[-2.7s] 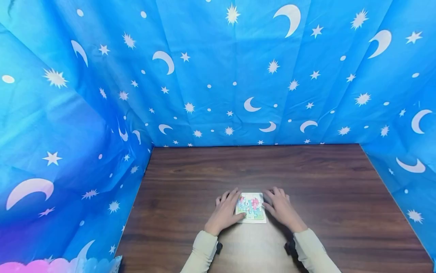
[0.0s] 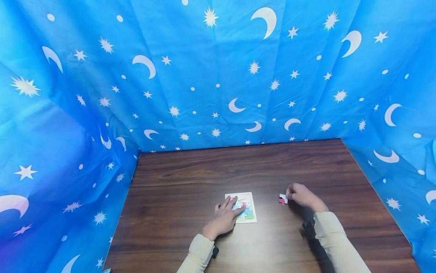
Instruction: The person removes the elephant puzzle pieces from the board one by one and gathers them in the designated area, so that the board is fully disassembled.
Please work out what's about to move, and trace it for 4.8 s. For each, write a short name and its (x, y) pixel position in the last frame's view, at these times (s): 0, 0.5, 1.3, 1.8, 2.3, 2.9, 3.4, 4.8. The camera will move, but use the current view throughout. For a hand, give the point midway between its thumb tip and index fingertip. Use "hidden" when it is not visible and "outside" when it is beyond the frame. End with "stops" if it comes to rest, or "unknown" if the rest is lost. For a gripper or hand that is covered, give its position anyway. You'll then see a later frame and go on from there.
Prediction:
white and blue edge puzzle piece: (240, 197) (240, 197) (240, 197) (240, 197) (240, 197) (240, 197) (240, 198) (256, 193)
right hand: (290, 196) (293, 194) (280, 190) (251, 195) (247, 198) (246, 198) (246, 198) (264, 193)

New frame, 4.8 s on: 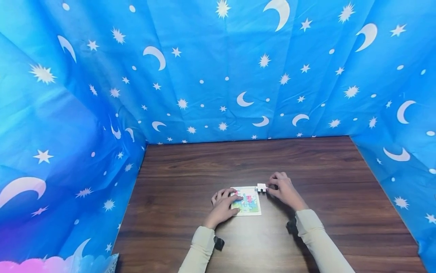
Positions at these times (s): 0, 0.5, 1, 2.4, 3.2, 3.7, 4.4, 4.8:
white and blue edge puzzle piece: (262, 187) (270, 189) (274, 189) stops
yellow and pink corner puzzle piece: (237, 192) (237, 192) (237, 192) (237, 192) (236, 192) (247, 189) (260, 189) (261, 189)
right hand: (269, 187) (279, 189) (283, 190) (246, 192) (242, 194) (252, 190) (266, 190) (267, 190)

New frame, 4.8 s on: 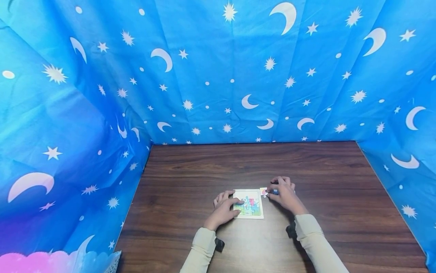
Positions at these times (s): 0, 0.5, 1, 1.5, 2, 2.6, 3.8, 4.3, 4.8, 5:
red and blue edge puzzle piece: (254, 203) (254, 203) (254, 203) (254, 203) (255, 202) (253, 202) (283, 204) (291, 206) stops
right hand: (270, 194) (264, 198) (260, 201) (261, 202) (261, 202) (261, 200) (292, 201) (300, 204) stops

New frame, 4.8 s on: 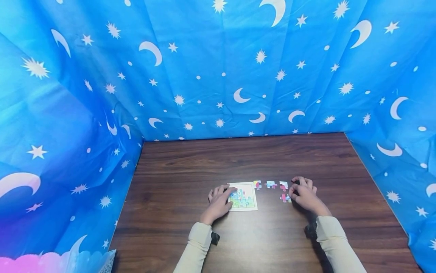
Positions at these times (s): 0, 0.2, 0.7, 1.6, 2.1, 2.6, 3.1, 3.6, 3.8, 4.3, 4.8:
light blue center puzzle piece: (241, 195) (241, 195) (241, 195) (241, 195) (241, 195) (242, 194) (242, 194) (256, 193) (260, 194) (270, 196) (270, 197)
right hand: (293, 196) (292, 196) (286, 190) (253, 195) (248, 199) (248, 199) (249, 196) (262, 196) (267, 196) (277, 198) (278, 200)

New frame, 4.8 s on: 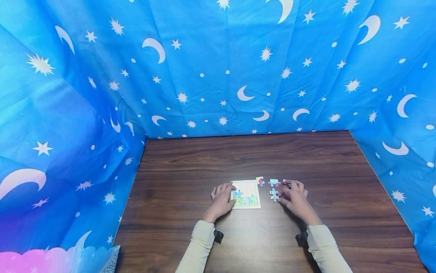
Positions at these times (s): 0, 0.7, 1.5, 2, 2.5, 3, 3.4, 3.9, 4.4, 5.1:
blue edge puzzle piece: (238, 194) (238, 194) (238, 194) (237, 194) (242, 193) (256, 192) (265, 193) (264, 194) stops
right hand: (281, 198) (271, 192) (245, 192) (244, 193) (249, 192) (264, 192) (273, 193) (271, 195) (270, 195) (263, 194)

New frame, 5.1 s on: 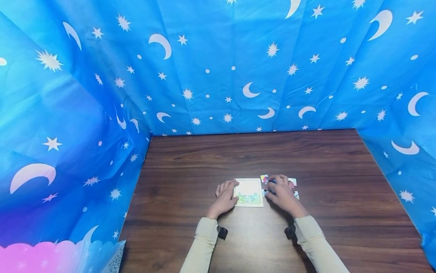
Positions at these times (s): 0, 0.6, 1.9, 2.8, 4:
green and blue corner puzzle piece: (256, 199) (256, 199) (259, 196) (282, 200) (296, 208)
right hand: (267, 192) (261, 198) (264, 197) (287, 201) (300, 206)

